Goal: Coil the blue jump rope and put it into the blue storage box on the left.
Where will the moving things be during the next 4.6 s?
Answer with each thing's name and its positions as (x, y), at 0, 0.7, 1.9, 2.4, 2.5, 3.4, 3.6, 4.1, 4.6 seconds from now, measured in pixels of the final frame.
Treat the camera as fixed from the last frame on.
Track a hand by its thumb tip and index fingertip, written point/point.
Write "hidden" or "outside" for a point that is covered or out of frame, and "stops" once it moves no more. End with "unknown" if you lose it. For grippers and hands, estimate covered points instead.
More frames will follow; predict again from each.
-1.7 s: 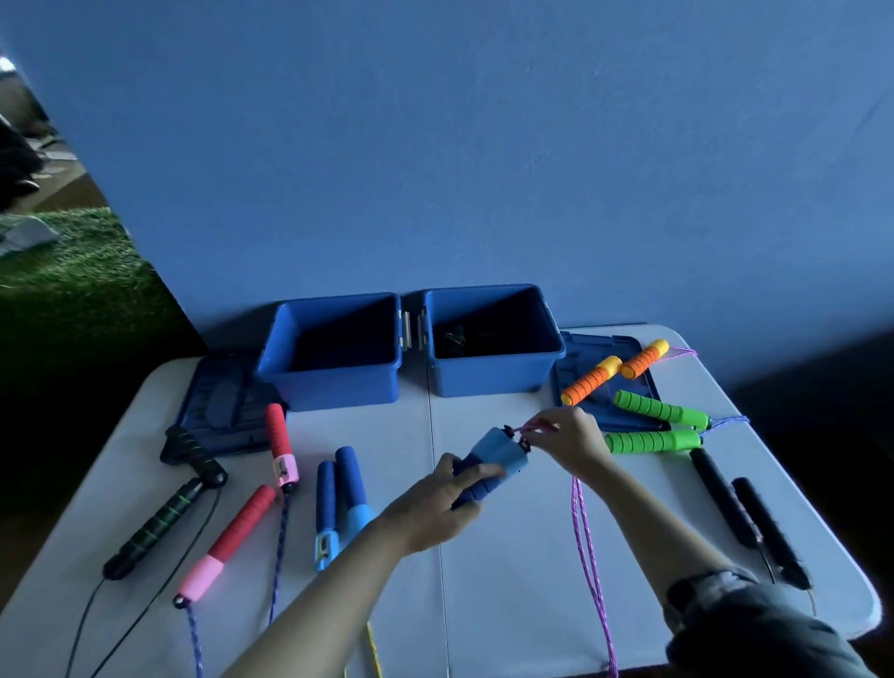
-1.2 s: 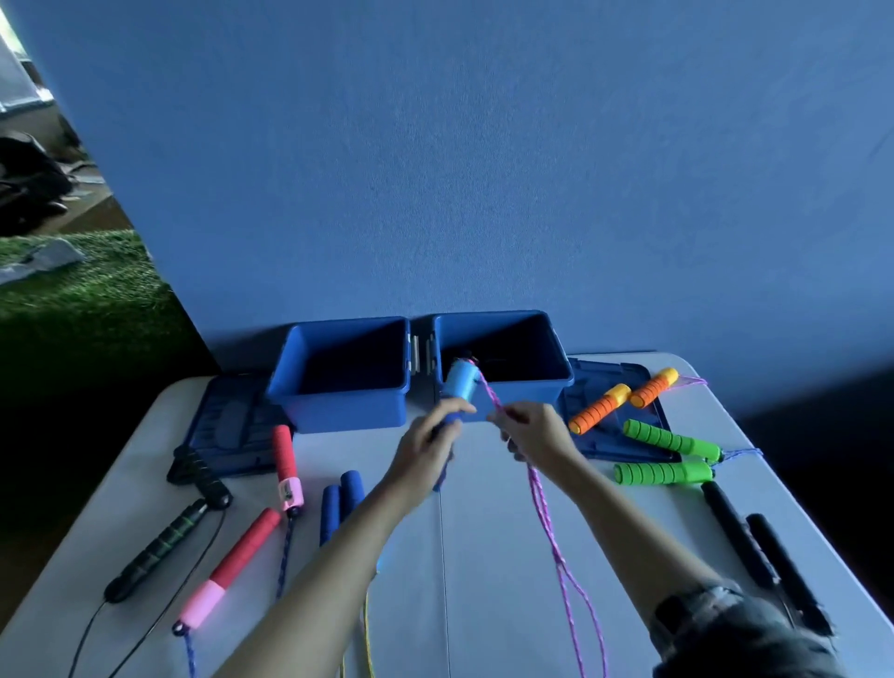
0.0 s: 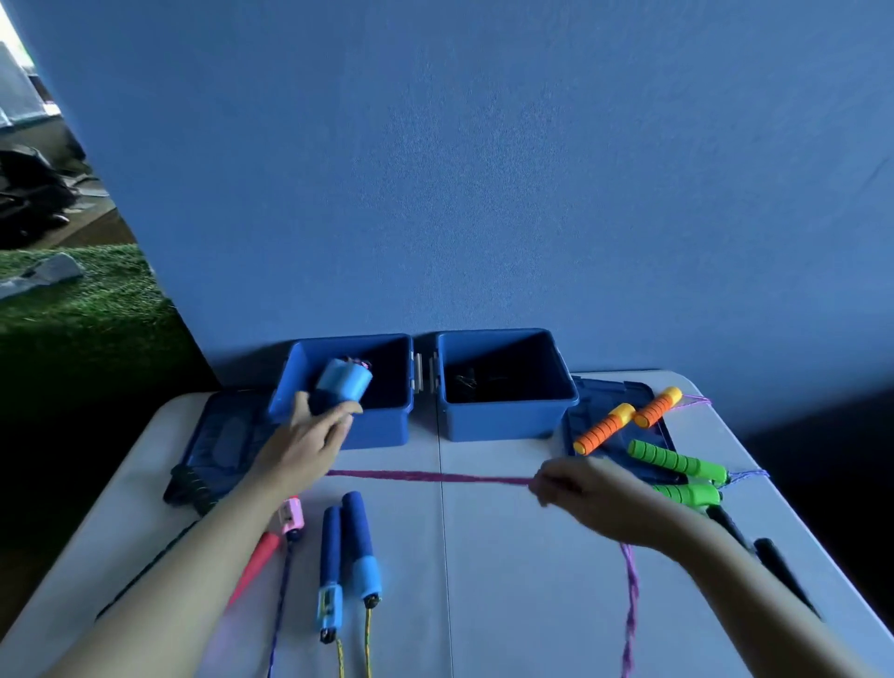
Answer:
blue jump rope with pink cord: (332, 398) (470, 510) (483, 551) (442, 449) (420, 421) (474, 589) (480, 571) (414, 464) (425, 529)
left hand: (354, 421)/(365, 410) (469, 527)/(473, 462) (480, 564)/(482, 509) (440, 463)/(422, 415) (419, 434)/(395, 401) (474, 618)/(482, 546) (498, 616)/(482, 514) (435, 472)/(403, 433) (444, 551)/(430, 494)
right hand: (528, 485)/(547, 512) (528, 455)/(534, 468) (502, 473)/(499, 486) (465, 504)/(459, 531) (454, 523)/(442, 547) (510, 480)/(506, 497) (517, 498)/(520, 516) (484, 575)/(474, 595) (479, 523)/(481, 535)

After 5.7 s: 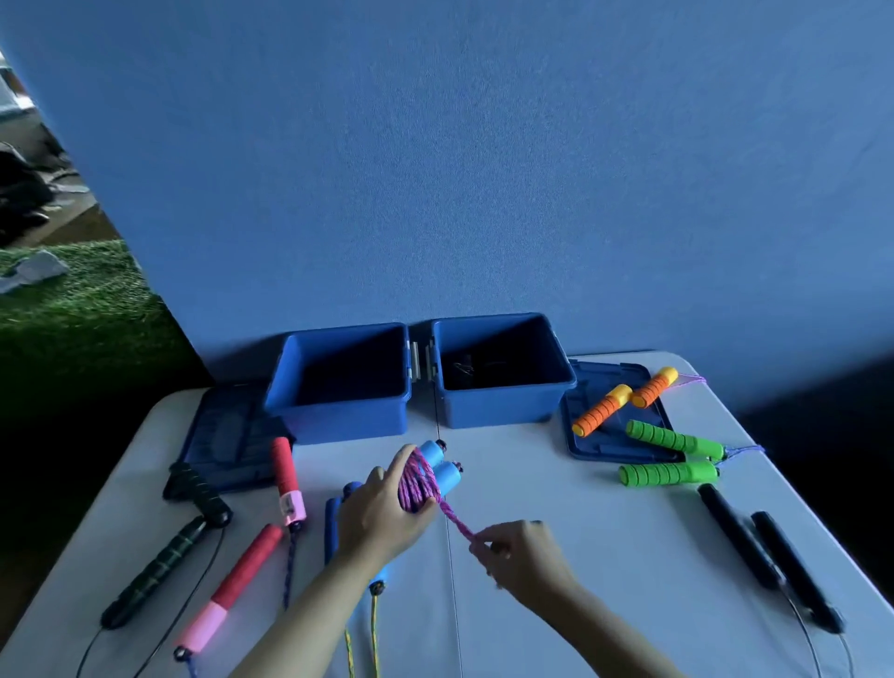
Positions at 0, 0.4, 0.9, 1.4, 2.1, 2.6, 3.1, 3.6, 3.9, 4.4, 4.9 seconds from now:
blue jump rope with pink cord: (419, 482) (442, 500) (481, 547) (487, 557) (490, 538) (482, 530) (475, 534) (463, 523) (461, 520) (474, 514) (480, 520)
left hand: (434, 496)/(413, 444) (450, 521)/(440, 487) (493, 571)/(489, 501) (497, 579)/(498, 500) (507, 526)/(493, 477) (490, 523)/(476, 470) (489, 529)/(468, 478) (475, 517)/(465, 481) (473, 518)/(463, 487) (465, 495)/(474, 485) (473, 485)/(472, 473)
right hand: (475, 543)/(472, 561) (493, 526)/(490, 525) (494, 499)/(484, 498) (500, 513)/(512, 498) (508, 484)/(501, 477) (511, 487)/(500, 482) (512, 499)/(502, 489) (496, 488)/(492, 500) (497, 501)/(493, 512) (492, 489)/(483, 491) (472, 544)/(491, 453)

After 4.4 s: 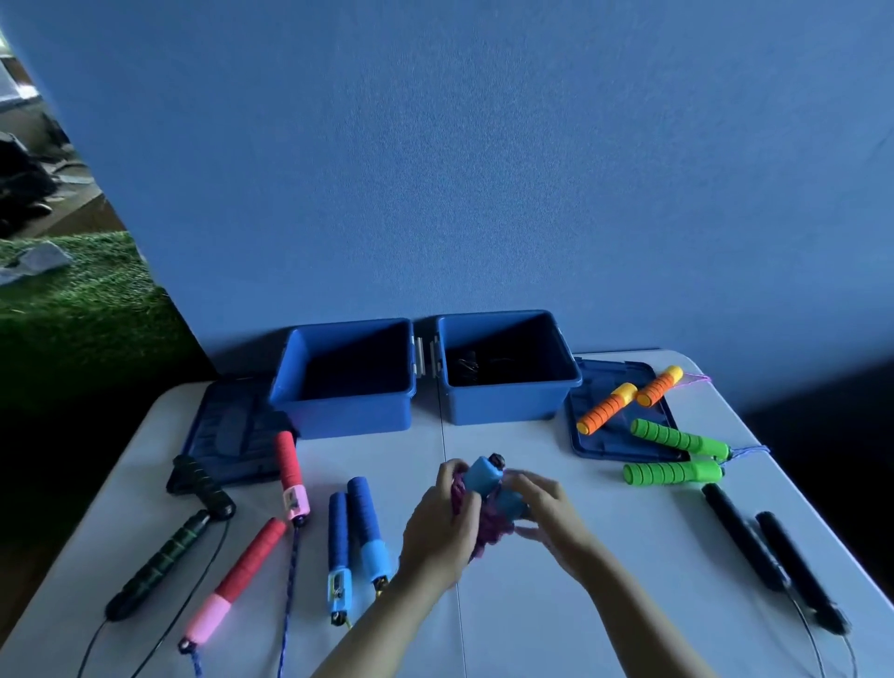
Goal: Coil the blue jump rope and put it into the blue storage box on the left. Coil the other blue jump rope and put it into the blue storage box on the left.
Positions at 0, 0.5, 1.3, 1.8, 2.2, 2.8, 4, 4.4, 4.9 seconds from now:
blue jump rope with pink cord: (481, 510) (486, 516) (469, 476) (374, 396) (323, 354) (325, 379) stops
blue jump rope with yellow cord: (353, 542) (353, 542) (353, 542) (353, 542) (353, 542) (353, 542) (362, 541) (390, 547) (405, 541)
left hand: (471, 491)/(481, 482) (479, 482)/(477, 469) (463, 453)/(445, 431) (308, 400)/(289, 382) (282, 376)/(278, 365) (287, 377)/(277, 360) (340, 561)/(333, 530) (386, 569)/(367, 554) (405, 551)/(372, 549)
right hand: (498, 486)/(489, 488) (478, 541)/(497, 449) (466, 482)/(476, 428) (374, 402)/(389, 361) (323, 360)/(333, 340) (313, 392)/(341, 368) (361, 558)/(368, 506) (401, 560)/(403, 544) (436, 593)/(419, 524)

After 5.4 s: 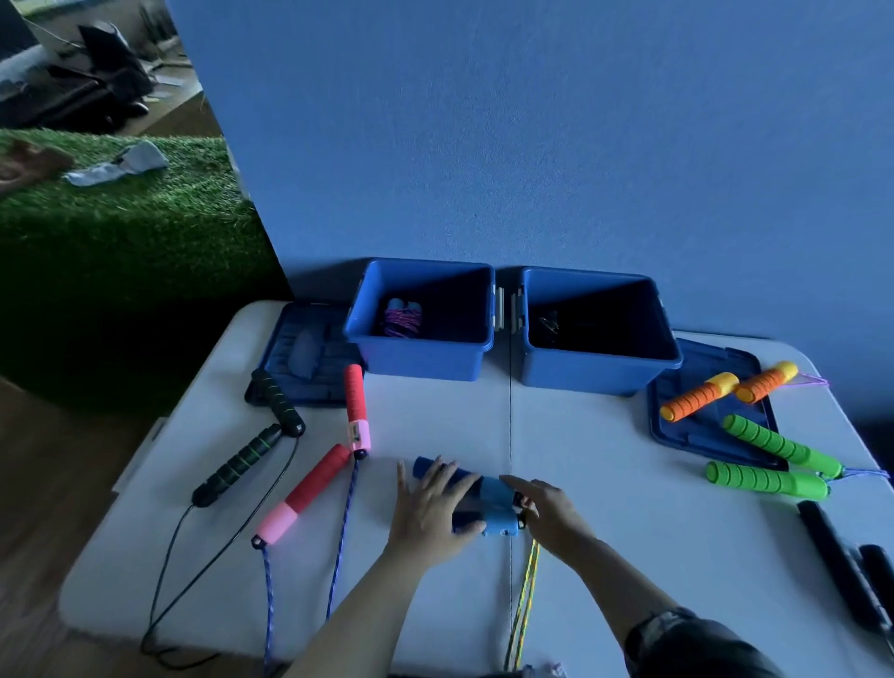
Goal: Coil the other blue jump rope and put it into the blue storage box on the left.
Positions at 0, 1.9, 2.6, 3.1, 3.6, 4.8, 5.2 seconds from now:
blue jump rope with yellow cord: (472, 499) (470, 376) (381, 343) (422, 406) (492, 464) (498, 479) (488, 430)
left hand: (485, 526)/(473, 480) (497, 426)/(517, 389) (411, 374)/(403, 337) unknown
right hand: (536, 512)/(500, 477) (530, 393)/(525, 408) (474, 441)/(477, 468) (519, 406)/(522, 413) (522, 393)/(523, 401) (508, 415)/(512, 420) (537, 433)/(534, 441)

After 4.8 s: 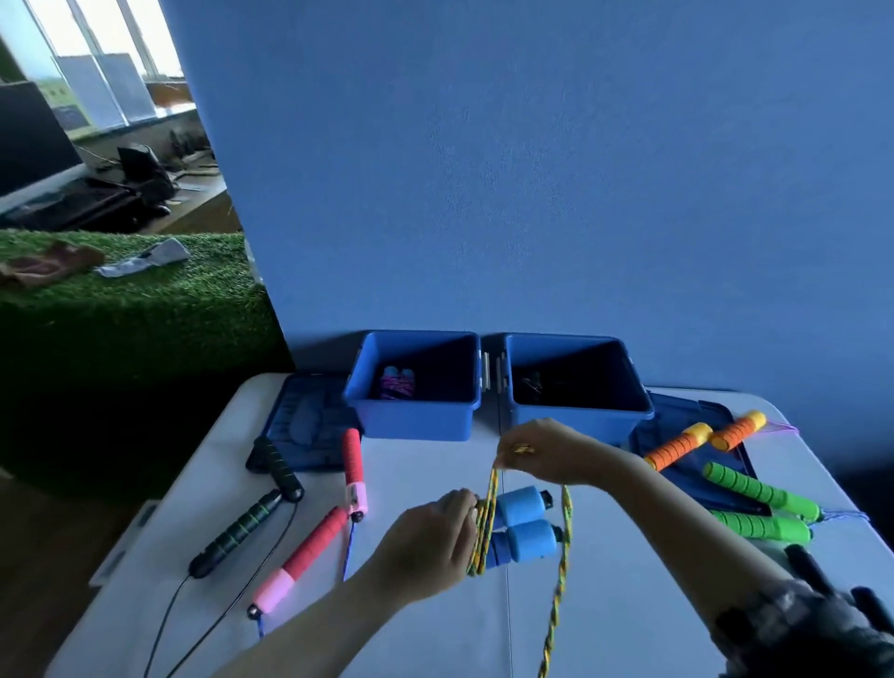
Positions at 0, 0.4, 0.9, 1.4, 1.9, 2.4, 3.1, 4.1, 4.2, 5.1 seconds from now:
blue jump rope with yellow cord: (492, 533) (480, 484) (375, 409) (481, 529) (443, 433) (401, 453) (451, 477) (468, 537) (470, 540) (478, 530)
left hand: (476, 516)/(470, 516) (480, 474)/(464, 477) (369, 399)/(355, 417) (474, 520)/(463, 508) (438, 411)/(429, 419) (411, 458)/(394, 428) (458, 480)/(450, 440) (479, 552)/(475, 500) (489, 550)/(474, 503) (479, 518)/(485, 482)
right hand: (494, 461)/(498, 466) (522, 480)/(520, 485) (436, 521)/(454, 541) (491, 447)/(490, 461) (476, 476)/(476, 503) (454, 505)/(465, 516) (501, 488)/(495, 497) (487, 515)/(485, 488) (489, 517)/(492, 483) (499, 490)/(496, 488)

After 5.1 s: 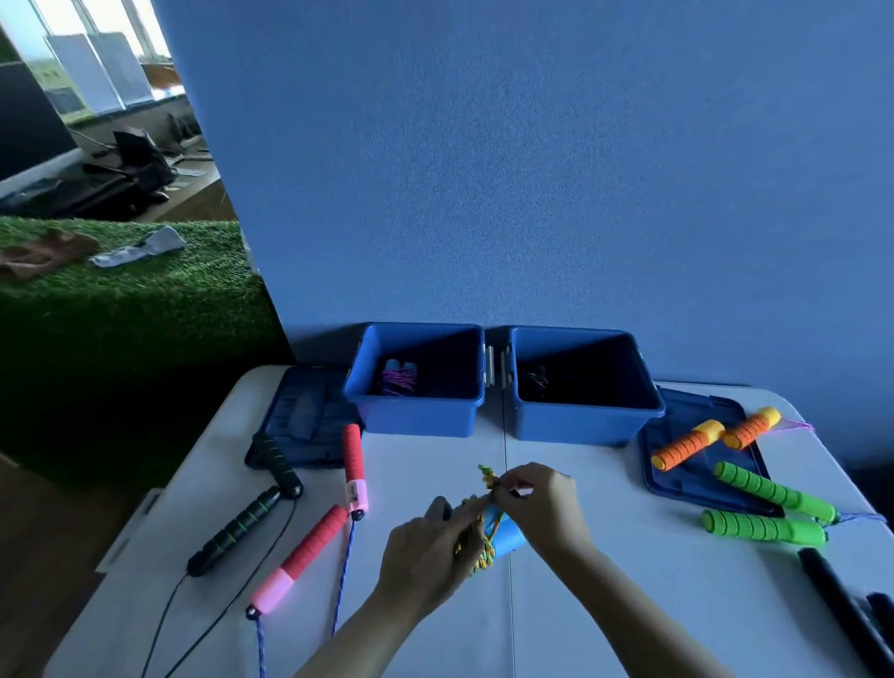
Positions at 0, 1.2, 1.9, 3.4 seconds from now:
blue jump rope with yellow cord: (481, 535) (472, 521) (484, 499) (442, 360)
left hand: (482, 524)/(489, 486) (480, 513)/(471, 479) (481, 471)/(480, 457) (389, 372)/(371, 369)
right hand: (503, 493)/(499, 492) (521, 493)/(508, 484) (496, 481)/(505, 455) (431, 378)/(469, 329)

